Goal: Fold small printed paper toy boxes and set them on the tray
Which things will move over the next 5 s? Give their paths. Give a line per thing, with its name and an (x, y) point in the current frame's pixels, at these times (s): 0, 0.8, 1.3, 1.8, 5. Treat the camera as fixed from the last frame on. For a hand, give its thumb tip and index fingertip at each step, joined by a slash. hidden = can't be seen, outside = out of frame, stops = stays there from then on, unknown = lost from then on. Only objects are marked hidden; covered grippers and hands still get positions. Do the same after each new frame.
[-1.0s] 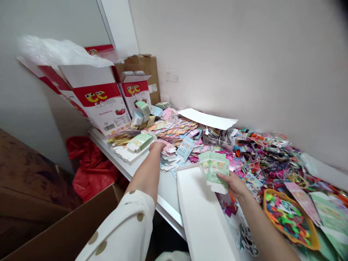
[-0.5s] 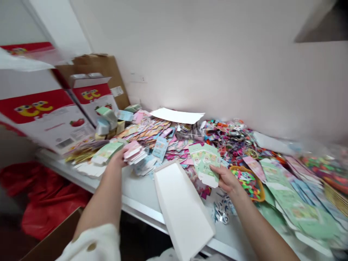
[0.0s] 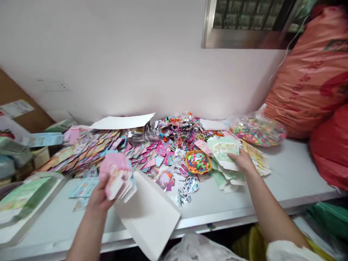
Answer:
bunch of flat green box blanks: (225, 151) (227, 160) stops
bunch of flat pink box blanks: (117, 175) (159, 165) (168, 162) (172, 165) (210, 142)
flat blue box blank: hidden (173, 160) (235, 134) (243, 152) hidden
bunch of flat blue box blanks: (86, 189) (86, 189) (86, 189) (86, 189) (64, 192)
small stack of blue box blanks: (111, 164) (111, 164) (111, 164) (111, 164) (131, 143)
left hand: (112, 177)/(119, 170) (155, 168)/(160, 164) (167, 166)/(167, 158) (173, 168)/(172, 159) (72, 188)/(77, 180)
right hand: (227, 153)/(231, 147) (177, 177)/(170, 169) (240, 142)/(237, 135) (245, 151)/(244, 149) (138, 145)/(137, 140)

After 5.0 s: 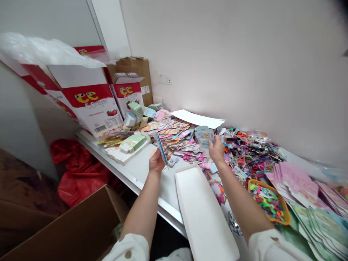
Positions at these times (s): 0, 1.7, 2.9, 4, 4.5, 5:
white cardboard tray: (203, 214) (203, 214) (188, 174) (142, 177) (133, 171) (138, 169)
bunch of flat blue box blanks: (162, 149) outside stops
bunch of blue and white stickers: (235, 223) (235, 223) (235, 223) (235, 223) (235, 223) (243, 211)
left hand: (161, 149)/(164, 145) (163, 178)/(159, 174) (158, 165)/(161, 165) (126, 176)/(128, 170) (151, 160)/(146, 153) (249, 244)/(258, 237)
right hand: (211, 142)/(210, 137) (283, 210)/(280, 208) (202, 167)/(201, 167) (154, 184)/(154, 187) (184, 220)/(180, 215) (279, 221)/(273, 209)

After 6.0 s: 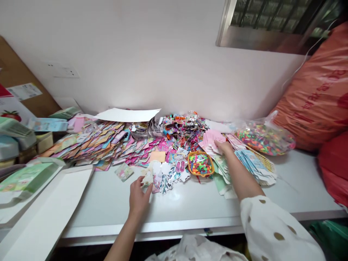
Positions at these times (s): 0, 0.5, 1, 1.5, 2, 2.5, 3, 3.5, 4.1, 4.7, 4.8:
small green printed paper box: hidden (235, 160) (236, 156) (141, 202) (140, 213) (142, 206) (150, 208) (150, 207) (151, 210) (148, 212) (148, 212)
left hand: (150, 183)/(143, 177) (150, 188)/(144, 182) (158, 189)/(156, 184) (146, 199)/(140, 185) (132, 218)/(144, 195) (125, 210)/(138, 197) (144, 207)/(147, 204) (146, 207)/(149, 201) (145, 217)/(149, 211) (147, 216)/(149, 205) (147, 216)/(149, 205)
right hand: (215, 141)/(223, 144) (226, 153)/(236, 155) (239, 162)/(239, 160) (150, 209)/(150, 195) (139, 220)/(140, 205) (146, 210)/(145, 199) (154, 206)/(151, 204) (154, 203)/(149, 200) (159, 211)/(149, 206) (156, 208)/(151, 206) (156, 207)/(151, 206)

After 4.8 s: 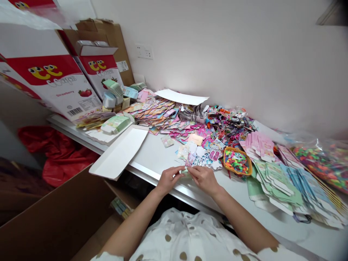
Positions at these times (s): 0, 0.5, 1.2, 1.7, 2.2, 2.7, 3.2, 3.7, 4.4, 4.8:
small green printed paper box: (184, 173) (186, 173) (194, 160) (180, 156) (183, 155) (184, 165) (179, 163) (185, 163) (195, 163) (195, 160)
orange card: (196, 138) (196, 138) (196, 138) (195, 138) (197, 141) (187, 160) hidden hidden hidden hidden
left hand: (183, 175)/(185, 168) (183, 176)/(186, 171) (180, 167)/(175, 150) (187, 162)/(177, 145) (187, 163)/(181, 146) (185, 170)/(185, 155) (182, 168)/(176, 153) (187, 170)/(182, 154) (196, 169)/(194, 153) (200, 167)/(193, 150)
right hand: (191, 173)/(187, 170) (191, 177)/(187, 171) (200, 161)/(194, 164) (197, 140)/(202, 140) (206, 143)/(204, 145) (190, 164)/(186, 163) (199, 162)/(200, 161) (210, 156)/(208, 156) (206, 156)/(204, 155) (234, 161)/(232, 159)

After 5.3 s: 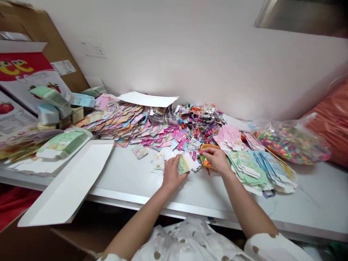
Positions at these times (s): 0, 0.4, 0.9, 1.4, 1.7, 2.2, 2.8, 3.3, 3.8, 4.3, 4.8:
small green printed paper box: (184, 164) (182, 164) (177, 163) (167, 161) (166, 164) (174, 161) (174, 163) (170, 164) (166, 174) stops
small plastic toy: (201, 152) (185, 160) hidden hidden hidden hidden hidden hidden hidden hidden hidden
small red wrapped trinket: hidden hidden hidden hidden (200, 129) (179, 140) (170, 154) hidden hidden hidden hidden
left hand: (187, 172)/(181, 155) (181, 170)/(180, 155) (180, 169)/(171, 154) (171, 164)/(161, 151) (173, 167)/(157, 153) (178, 165)/(167, 152) (179, 166)/(166, 154) (174, 168)/(162, 157) (161, 179)/(158, 168) (158, 176)/(159, 172) (157, 178)/(159, 172)
right hand: (202, 153)/(200, 153) (187, 162)/(184, 165) (199, 136)/(196, 135) (199, 134)/(197, 133) (201, 132)/(201, 132) (178, 143)/(181, 144) (171, 153)/(172, 149) (170, 163)/(168, 162) (168, 175)/(165, 171) (169, 172)/(167, 172) (166, 171)/(162, 169)

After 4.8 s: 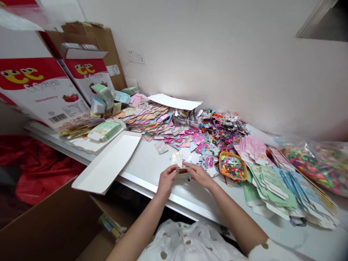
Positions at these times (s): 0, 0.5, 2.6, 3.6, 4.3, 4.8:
small green printed paper box: (182, 173) (183, 171) (127, 154) stops
small green printed paper box: hidden hidden (269, 176) (178, 164) (173, 175) (173, 177)
left hand: (178, 172)/(179, 168) (181, 170)/(183, 166) (188, 168)/(184, 159) (176, 165)/(179, 160) (168, 172)/(173, 169) (169, 175)/(171, 172)
right hand: (187, 168)/(182, 165) (188, 173)/(184, 168) (266, 179)/(282, 177) (181, 170)/(181, 171) (181, 171)/(174, 172) (178, 174)/(173, 169)

